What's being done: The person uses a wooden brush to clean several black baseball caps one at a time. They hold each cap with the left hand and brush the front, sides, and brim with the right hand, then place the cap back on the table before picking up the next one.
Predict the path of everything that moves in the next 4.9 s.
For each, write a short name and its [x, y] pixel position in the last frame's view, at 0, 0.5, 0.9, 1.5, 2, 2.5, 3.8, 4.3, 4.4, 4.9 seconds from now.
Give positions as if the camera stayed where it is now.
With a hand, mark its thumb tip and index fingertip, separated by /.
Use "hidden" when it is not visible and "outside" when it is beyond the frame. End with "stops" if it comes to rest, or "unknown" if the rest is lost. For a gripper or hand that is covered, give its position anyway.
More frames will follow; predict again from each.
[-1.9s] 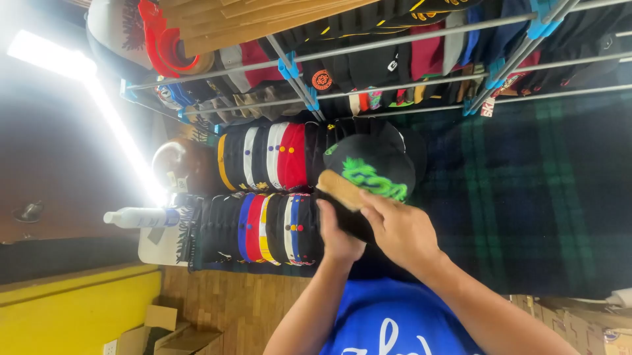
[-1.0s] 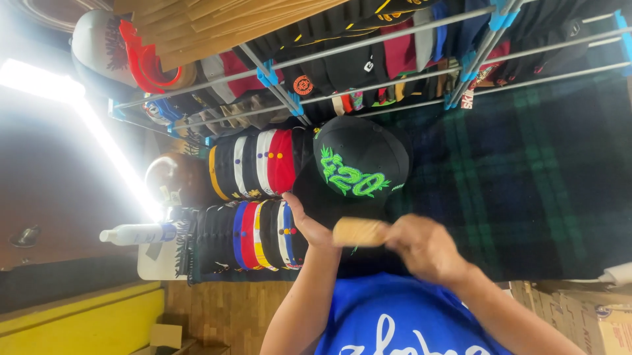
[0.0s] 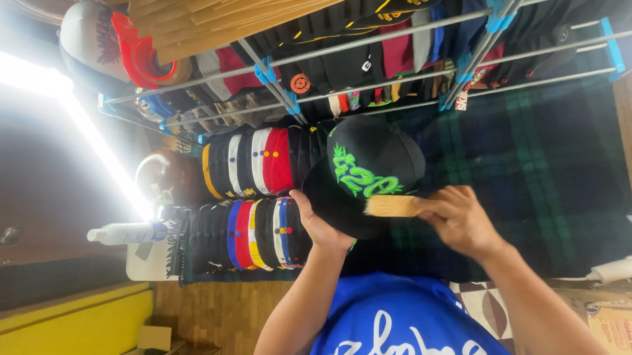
wooden brush: [405, 207] [372, 187] [344, 203] [414, 137] [397, 159] [411, 145] [407, 183] [393, 198] [368, 198] [424, 207]
black cap with green 420 embroidery: [363, 177] [374, 172] [356, 162] [362, 171] [356, 175] [357, 178] [362, 174] [360, 175] [365, 176] [362, 188]
left hand: [292, 190]/[330, 166] [326, 198]/[357, 166] [347, 211]/[334, 164] [362, 202]/[344, 164] [326, 188]/[351, 186] [313, 189]/[330, 178] [307, 180]/[330, 161] [300, 185]/[331, 165] [303, 193]/[327, 177] [297, 195]/[325, 171]
right hand: [423, 212]/[418, 209] [388, 202]/[382, 195] [367, 220]/[359, 211] [431, 150]/[427, 143] [410, 174]/[405, 176] [428, 158]/[419, 148] [414, 197]/[412, 200] [401, 210]/[399, 211] [386, 206]/[375, 201] [431, 218]/[430, 212]

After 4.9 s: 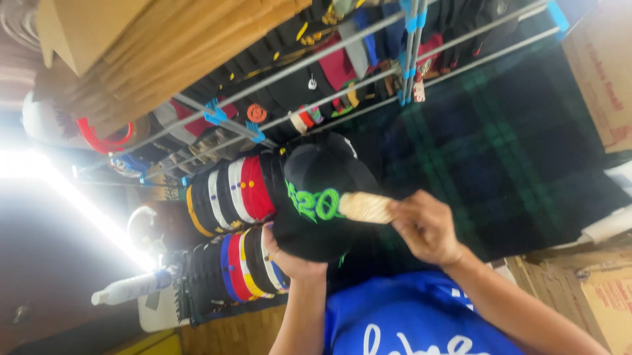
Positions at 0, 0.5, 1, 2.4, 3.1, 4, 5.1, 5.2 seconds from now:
wooden brush: [380, 210] [436, 192] [433, 201] [433, 201] [386, 150] [330, 201] [310, 222] [353, 187]
black cap with green 420 embroidery: [324, 202] [327, 204] [344, 199] [311, 195] [331, 188] [312, 179] [290, 221] [293, 223]
left hand: [262, 223]/[285, 194] [268, 233]/[295, 195] [352, 217]/[338, 191] [303, 174]/[309, 187] [311, 174]/[324, 179] [288, 179]/[308, 173] [250, 207]/[279, 194] [251, 206]/[280, 192]
right hand: [393, 218]/[390, 213] [439, 224]/[433, 199] [357, 222]/[355, 212] [393, 224]/[405, 202] [401, 166]/[399, 150] [342, 219]/[355, 211] [321, 229]/[341, 234] [366, 200]/[381, 203]

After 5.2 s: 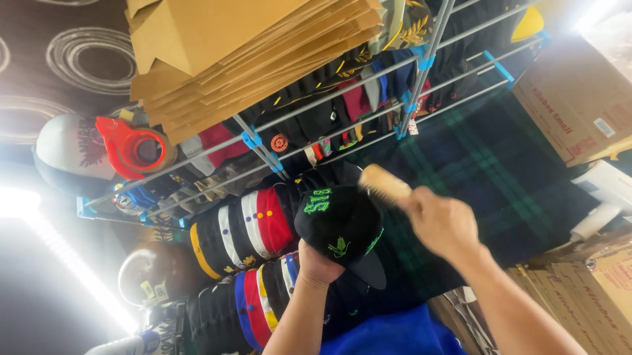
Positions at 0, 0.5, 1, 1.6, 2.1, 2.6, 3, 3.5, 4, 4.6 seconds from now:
wooden brush: [395, 191] [409, 182] [426, 165] [428, 163] [416, 203] [430, 171] [432, 172] [438, 202] hidden hidden
black cap with green 420 embroidery: [341, 231] [356, 219] [380, 214] [383, 200] [378, 199] [374, 208] [374, 212] [368, 222] [376, 216] [374, 216]
left hand: [297, 218]/[326, 201] [296, 222]/[342, 193] [344, 211]/[366, 189] [351, 209]/[372, 184] [359, 212]/[378, 191] [339, 220]/[357, 194] [337, 224]/[357, 198] [372, 236]/[357, 208] [387, 234]/[375, 205] [386, 233]/[372, 203]
right hand: [406, 204]/[419, 206] [422, 193]/[420, 186] [420, 173]/[440, 164] [417, 175]/[437, 173] [405, 221]/[424, 201] [426, 174]/[443, 174] [425, 182]/[443, 176] [452, 222]/[449, 204] [398, 214]/[397, 205] [402, 206]/[405, 208]

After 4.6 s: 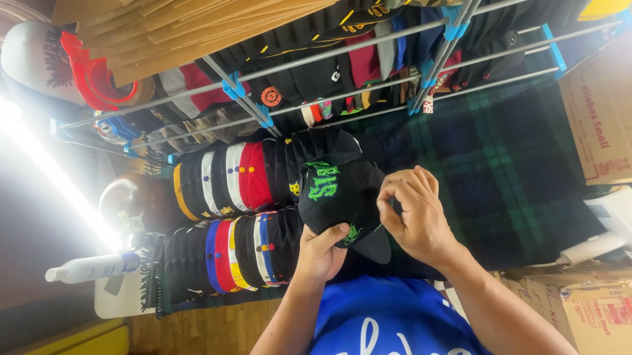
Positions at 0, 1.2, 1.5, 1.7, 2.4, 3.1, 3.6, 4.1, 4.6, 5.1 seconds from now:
wooden brush: hidden [418, 190] [403, 217] [420, 185] [389, 171] [388, 176] [371, 196] [356, 194] [385, 168] [399, 168]
black cap with green 420 embroidery: [344, 205] [339, 199] [345, 186] [340, 197] [340, 202] [331, 209] [330, 218] [331, 223] [335, 195] [351, 187]
left hand: [352, 225]/[345, 191] [301, 201]/[327, 181] [299, 201]/[329, 178] [322, 212]/[325, 188] [332, 237]/[339, 199] [339, 237]/[332, 205] [323, 243]/[317, 235] [325, 249]/[316, 242] [281, 187]/[315, 186] [360, 218]/[368, 192]
right hand: [378, 200]/[381, 203] [418, 201]/[432, 212] [409, 226]/[426, 223] [426, 193]/[434, 188] [394, 170]/[413, 189] [390, 173]/[411, 189] [378, 197]/[400, 209] [369, 188]/[387, 207] [394, 168]/[409, 199] [409, 161]/[412, 188]

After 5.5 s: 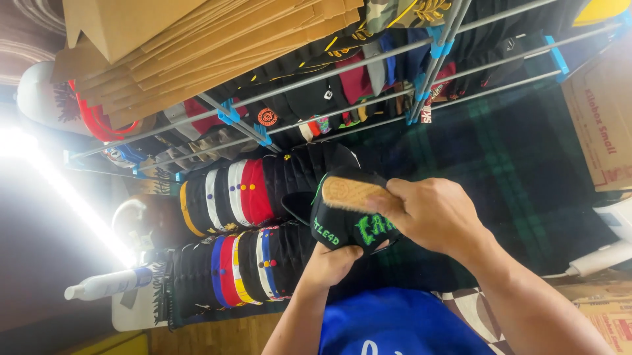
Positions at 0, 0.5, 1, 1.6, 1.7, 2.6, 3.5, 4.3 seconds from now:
wooden brush: [367, 198] [366, 208] [456, 196] [451, 203] stops
black cap with green 420 embroidery: [346, 212] [331, 203] [361, 224] [379, 235] [378, 212] [386, 230] [365, 264] [334, 250]
left hand: [368, 249]/[375, 221] [364, 256]/[363, 215] [343, 255]/[355, 223] [359, 235]/[350, 209] [330, 204]/[307, 188] [363, 268]/[365, 241] [345, 290]/[339, 271] [340, 277]/[329, 233]
right hand: [374, 197]/[399, 214] [379, 217]/[403, 218] [462, 214]/[467, 209] [403, 196]/[396, 185] [418, 187]/[413, 180] [420, 220]/[423, 224] [408, 248]/[412, 247] [367, 232]/[356, 214]

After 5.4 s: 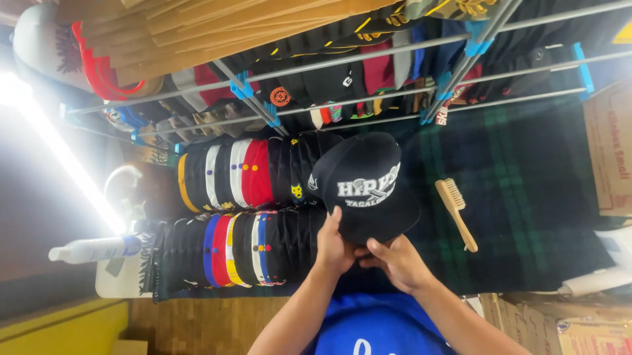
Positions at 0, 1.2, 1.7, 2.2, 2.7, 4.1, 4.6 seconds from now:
wooden brush: [456, 213] [401, 217] [388, 227] [413, 208] [383, 226] [340, 167] [354, 165]
black cap with white Hiphop lettering: [365, 187] [335, 209] [346, 210] [344, 206] [339, 197] [293, 199] [300, 205]
left hand: [338, 207]/[346, 200] [288, 217]/[319, 202] [297, 216]/[328, 200] [299, 215]/[329, 199] [292, 209]/[332, 194] [262, 201]/[284, 197] [275, 209]/[292, 200]
right hand: [368, 242]/[359, 233] [409, 227]/[411, 227] [407, 230]/[401, 235] [422, 217]/[421, 210] [392, 239]/[387, 232] [346, 177]/[342, 169] [366, 172]/[360, 163]

